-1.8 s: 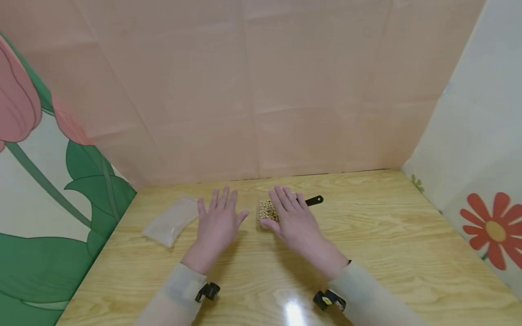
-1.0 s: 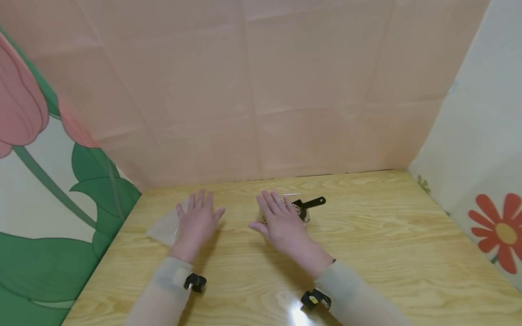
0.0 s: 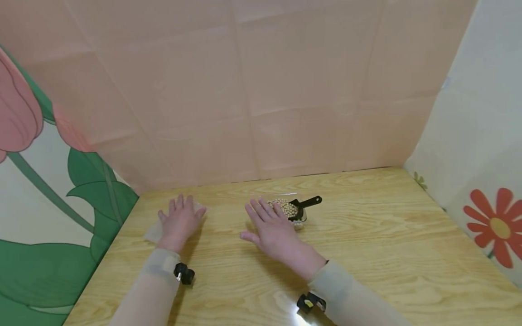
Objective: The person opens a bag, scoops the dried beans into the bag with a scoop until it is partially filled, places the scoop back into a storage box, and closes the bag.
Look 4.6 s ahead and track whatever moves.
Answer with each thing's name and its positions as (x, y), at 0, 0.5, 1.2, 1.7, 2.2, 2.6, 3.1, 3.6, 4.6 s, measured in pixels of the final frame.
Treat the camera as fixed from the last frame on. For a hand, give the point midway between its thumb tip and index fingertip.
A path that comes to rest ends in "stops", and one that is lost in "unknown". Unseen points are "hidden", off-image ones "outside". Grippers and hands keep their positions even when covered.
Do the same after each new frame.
clear plastic zip bag: (156, 232) (156, 232) (183, 216) (186, 213) (190, 213) (196, 212) (209, 209) (224, 206) (236, 208)
left hand: (206, 202) (202, 205) (201, 208) (203, 209) (206, 209) (210, 209) (220, 207) (237, 204) (256, 208)

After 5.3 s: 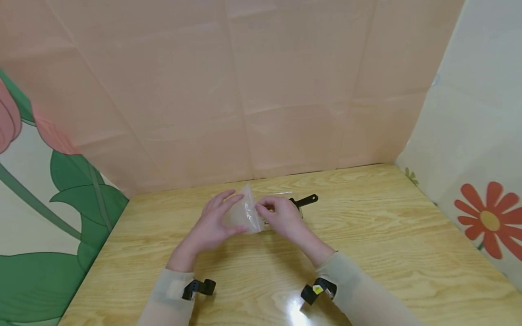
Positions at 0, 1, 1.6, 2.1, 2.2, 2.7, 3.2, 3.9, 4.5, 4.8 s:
clear plastic zip bag: (241, 213) (247, 225) (246, 225) (247, 225) (247, 226) (246, 226) (245, 226) (247, 224) (246, 223) (245, 220)

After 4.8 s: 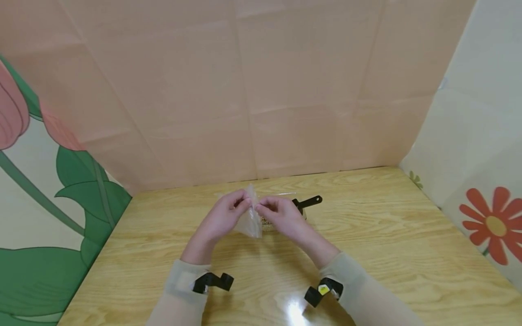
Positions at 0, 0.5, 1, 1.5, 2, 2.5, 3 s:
clear plastic zip bag: (249, 220) (249, 217) (249, 213) (243, 211) (247, 214) (247, 207) (241, 207)
left hand: (259, 204) (258, 203) (254, 202) (243, 200) (254, 200) (247, 205) (240, 203)
right hand: (264, 207) (265, 206) (271, 206) (277, 204) (269, 205) (273, 203) (277, 204)

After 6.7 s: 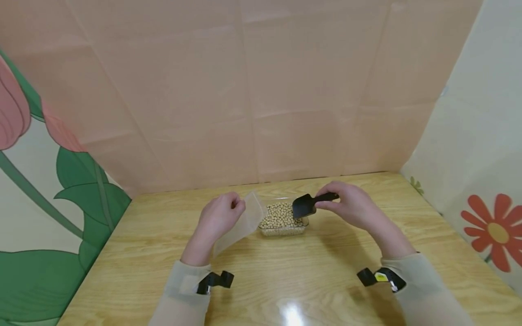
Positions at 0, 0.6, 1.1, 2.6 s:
black plastic scoop: (312, 202) (305, 208) (298, 211) (297, 206)
right hand: (326, 202) (318, 207) (312, 212) (318, 208)

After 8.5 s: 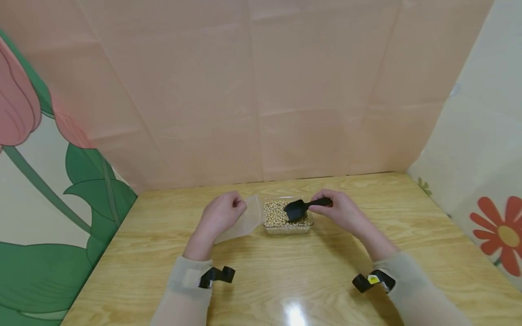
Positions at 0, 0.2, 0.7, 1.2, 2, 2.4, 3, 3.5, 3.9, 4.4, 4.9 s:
black plastic scoop: (304, 207) (303, 208) (299, 211) (298, 211) (298, 207) (299, 204) (300, 199) (296, 198) (289, 197) (279, 198) (277, 201)
right hand: (320, 206) (319, 208) (314, 211) (312, 211) (315, 207) (317, 204) (320, 199) (317, 197) (310, 195) (298, 196) (294, 200)

